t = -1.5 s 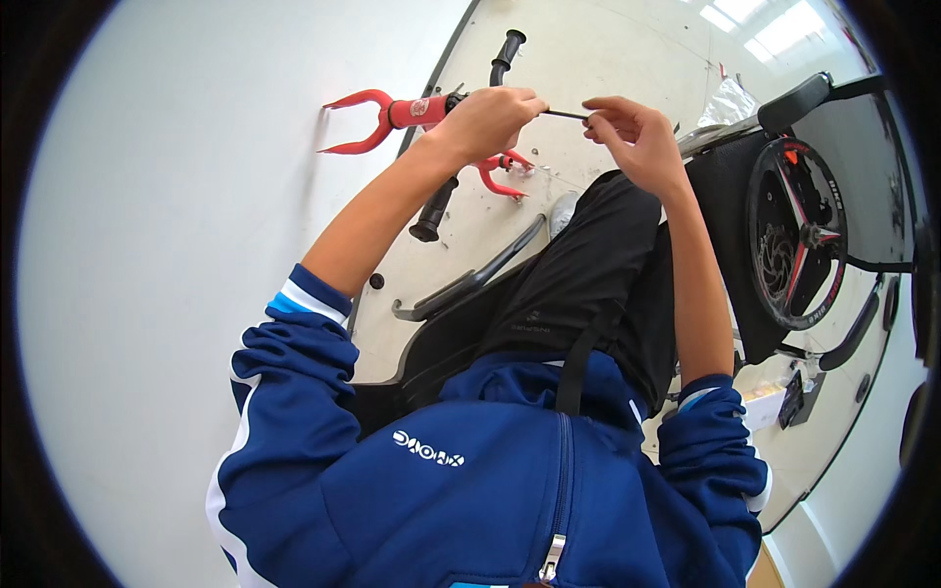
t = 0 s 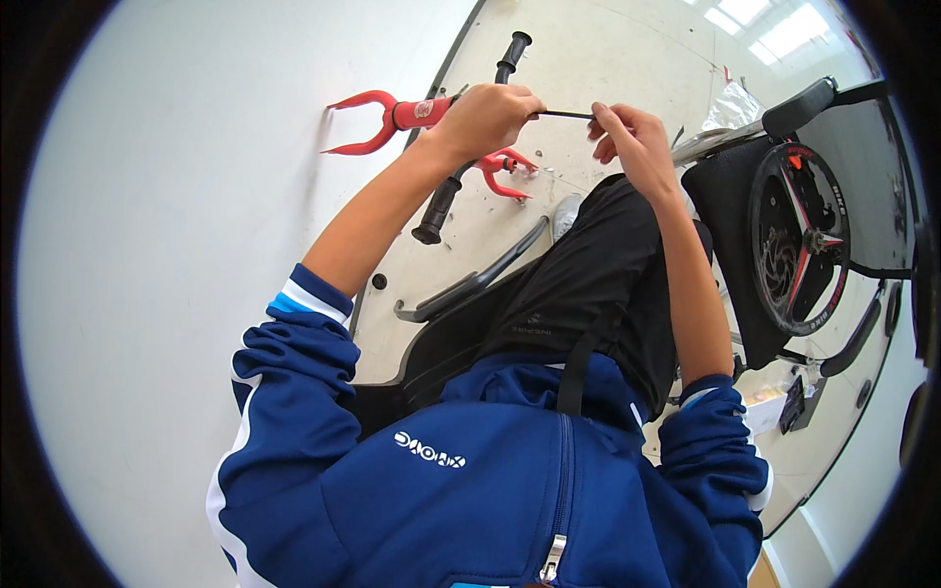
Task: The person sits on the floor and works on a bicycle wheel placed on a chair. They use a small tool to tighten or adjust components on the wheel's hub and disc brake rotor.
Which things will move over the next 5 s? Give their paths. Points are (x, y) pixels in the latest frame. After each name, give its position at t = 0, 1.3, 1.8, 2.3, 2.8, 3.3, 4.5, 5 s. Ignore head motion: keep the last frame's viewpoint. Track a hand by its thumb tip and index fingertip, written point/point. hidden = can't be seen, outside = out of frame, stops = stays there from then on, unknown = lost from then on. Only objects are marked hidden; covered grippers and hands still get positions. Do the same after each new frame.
red bike frame with black handlebar: (448, 113) (447, 114) (442, 120) (452, 132) (449, 140) (448, 135) (468, 143) (469, 142)
long black hex key: (570, 115) (557, 124) (559, 113) (554, 112) (552, 108) (550, 119) (770, 310) hidden
left hand: (522, 115)/(536, 105) (522, 123)/(534, 115) (515, 117)/(534, 113) (502, 88)/(512, 76) (517, 108)/(527, 104) (513, 122)/(524, 114) (473, 119)/(485, 104) (464, 125)/(477, 112)
right hand: (596, 107)/(589, 124) (587, 117)/(582, 114) (572, 123)/(557, 104) (556, 101)/(552, 110) (543, 109)/(542, 94) (536, 111)/(538, 104) (770, 301)/(764, 293) (753, 251)/(757, 258)

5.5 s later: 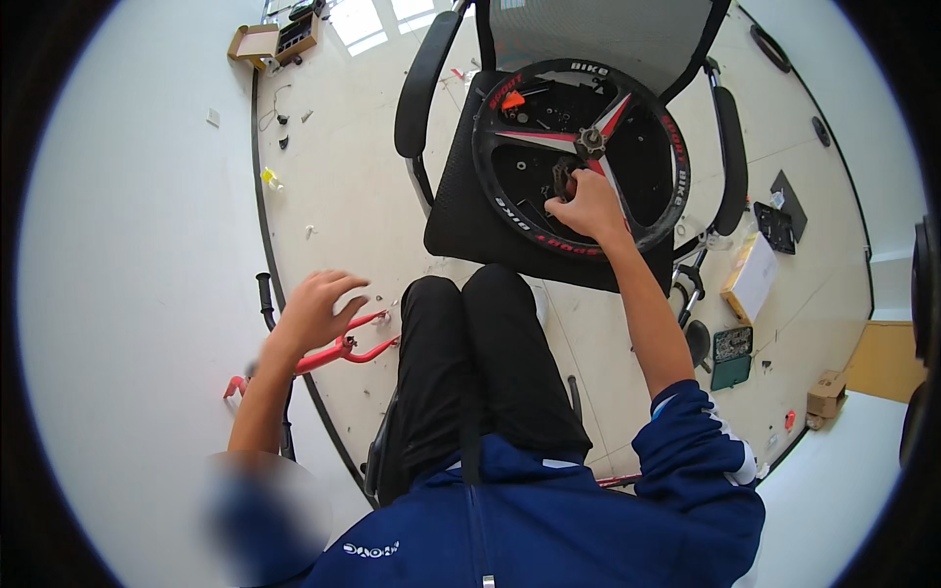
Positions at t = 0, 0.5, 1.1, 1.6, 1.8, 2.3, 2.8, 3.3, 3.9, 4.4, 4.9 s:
long black hex key: hidden hidden hidden hidden hidden hidden (625, 324) (645, 200) (673, 149) (653, 146) (645, 144)
silver disc brake rotor: (566, 184) (575, 180) (592, 146) stops
small black rotor bolt: hidden hidden hidden hidden hidden hidden hidden hidden hidden (562, 154) (585, 143)
left hand: (362, 300)/(363, 286) (512, 209)/(506, 188) (561, 138)/(559, 139) (567, 134)/(558, 133) (566, 134)/(556, 132) (542, 122)/(522, 125) (544, 189)/(541, 184) (536, 199)/(535, 195) (548, 200)/(540, 198) (551, 159)/(556, 150) (578, 148)/(583, 138)
right hand: (556, 201)/(575, 196) (615, 162)/(613, 164) (630, 143)/(621, 150) (633, 142)/(623, 147) (632, 141)/(623, 147) (661, 155)/(651, 160) (629, 284)/(615, 287) (669, 187)/(646, 188) (716, 145)/(688, 142) (670, 142)/(665, 139) (662, 137)/(656, 136)

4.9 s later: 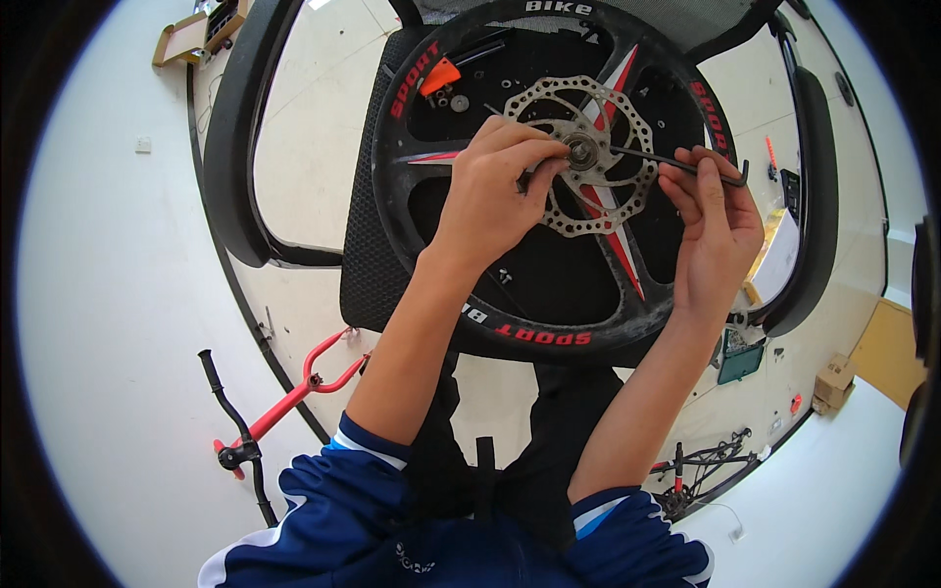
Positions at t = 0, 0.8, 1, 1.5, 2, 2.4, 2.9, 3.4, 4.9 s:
long black hex key: (676, 163) (680, 189) (677, 188) (676, 188) (732, 207) (630, 157) (613, 153) (612, 148) hidden
right hand: (710, 159)/(696, 147) (655, 168)/(649, 188) (646, 168)/(641, 183) (643, 170)/(640, 185) (741, 186)/(709, 179) (658, 142)/(633, 130) (606, 155)/(599, 131) (594, 148)/(603, 132) (484, 286)/(493, 279)

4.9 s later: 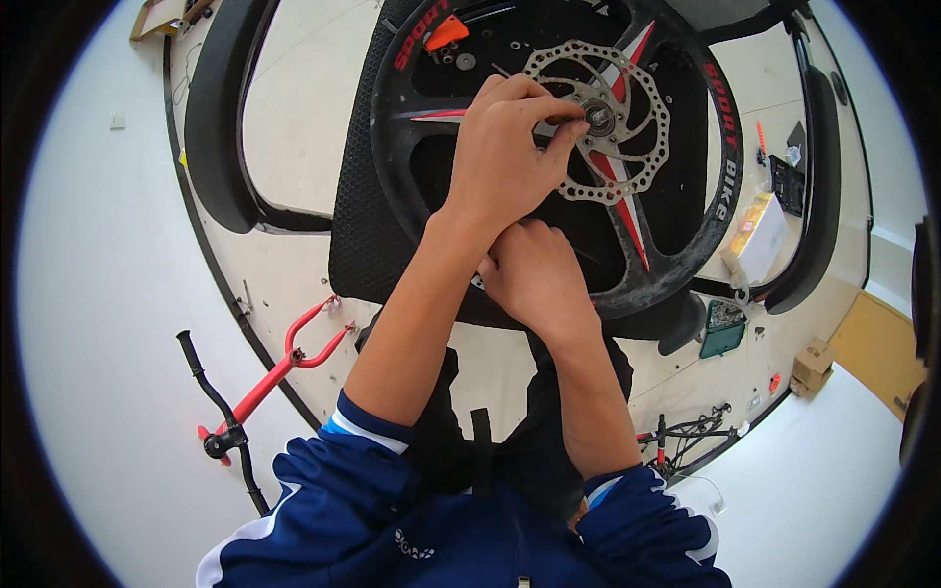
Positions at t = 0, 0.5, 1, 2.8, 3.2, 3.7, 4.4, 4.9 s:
second black hex key: hidden hidden (490, 252) (696, 161) (683, 165) (688, 166) (709, 170) (689, 165)
left hand: (576, 129)/(579, 108) (570, 126)/(574, 107) (570, 127)/(575, 107) (526, 75)/(522, 68) (532, 83)/(527, 77) (529, 84)/(525, 73) (558, 116)/(559, 103) (556, 108)/(553, 94)
right hand: (486, 251)/(495, 245) (488, 230)/(491, 217) (481, 240)/(491, 231) (693, 150)/(683, 154) (663, 152)/(654, 161) (670, 152)/(663, 160) (684, 157)/(672, 160) (662, 156)/(654, 164)

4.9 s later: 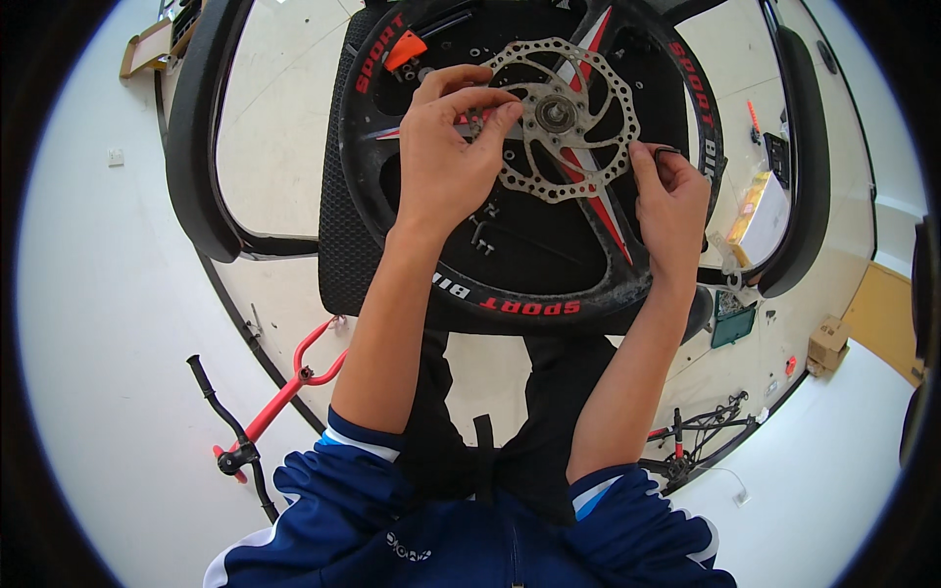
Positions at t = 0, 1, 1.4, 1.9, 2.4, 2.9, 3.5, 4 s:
second black hex key: (662, 150) (660, 151) (661, 150) (680, 153) (607, 103) (594, 106) (575, 108) (572, 104)
left hand: (513, 111)/(510, 97) (526, 119)/(520, 104) (528, 124)/(523, 109) (527, 124)/(523, 115) (528, 122)/(519, 105) (530, 119)/(521, 105) (505, 109)/(500, 96) (532, 134)/(530, 116)
right hand: (634, 144)/(629, 154) (631, 146)/(627, 160) (636, 145)/(630, 156) (664, 147)/(649, 153) (649, 82)/(623, 78) (617, 84)/(600, 78) (579, 101)/(577, 83) (575, 102)/(576, 82)

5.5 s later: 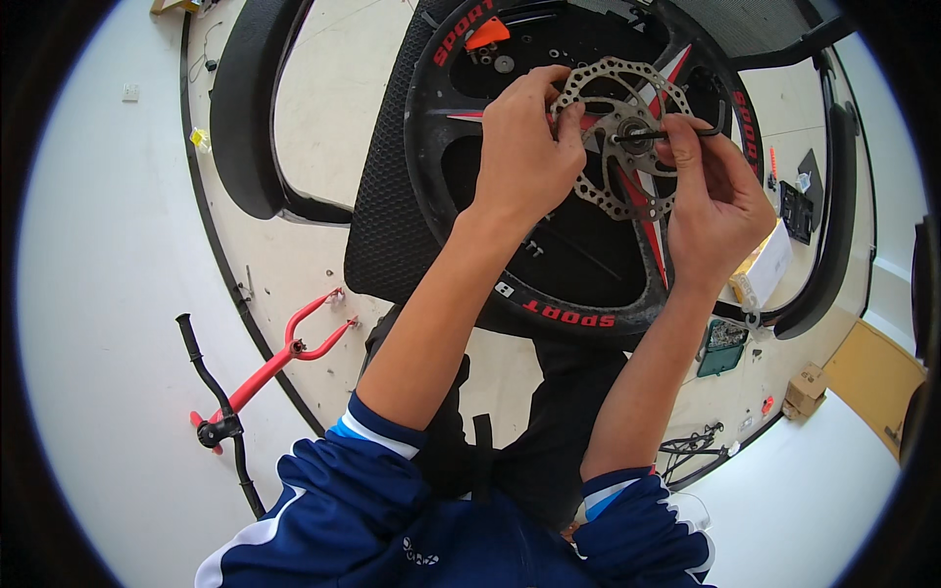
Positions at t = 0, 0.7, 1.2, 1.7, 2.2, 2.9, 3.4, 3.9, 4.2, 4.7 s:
second black hex key: (666, 134) (680, 119) (671, 128) (661, 124) (669, 125) (648, 123) (634, 135) (648, 134) (642, 130) (648, 144)
left hand: (577, 110)/(568, 80) (617, 145)/(619, 133) (618, 142)/(625, 121) (611, 140)/(630, 124) (613, 138)/(633, 120) (613, 134)/(624, 114) (619, 136)/(632, 117) (627, 141)/(636, 124) (627, 141)/(633, 120) (519, 214)/(521, 202)
right hand: (674, 127)/(678, 112) (651, 117)/(660, 106) (649, 131)/(662, 109) (644, 133)/(657, 110) (640, 128)/(658, 103) (643, 125)/(659, 106) (645, 133)/(665, 105) (653, 122)/(672, 113) (654, 121)/(668, 107) (666, 152)/(675, 127)

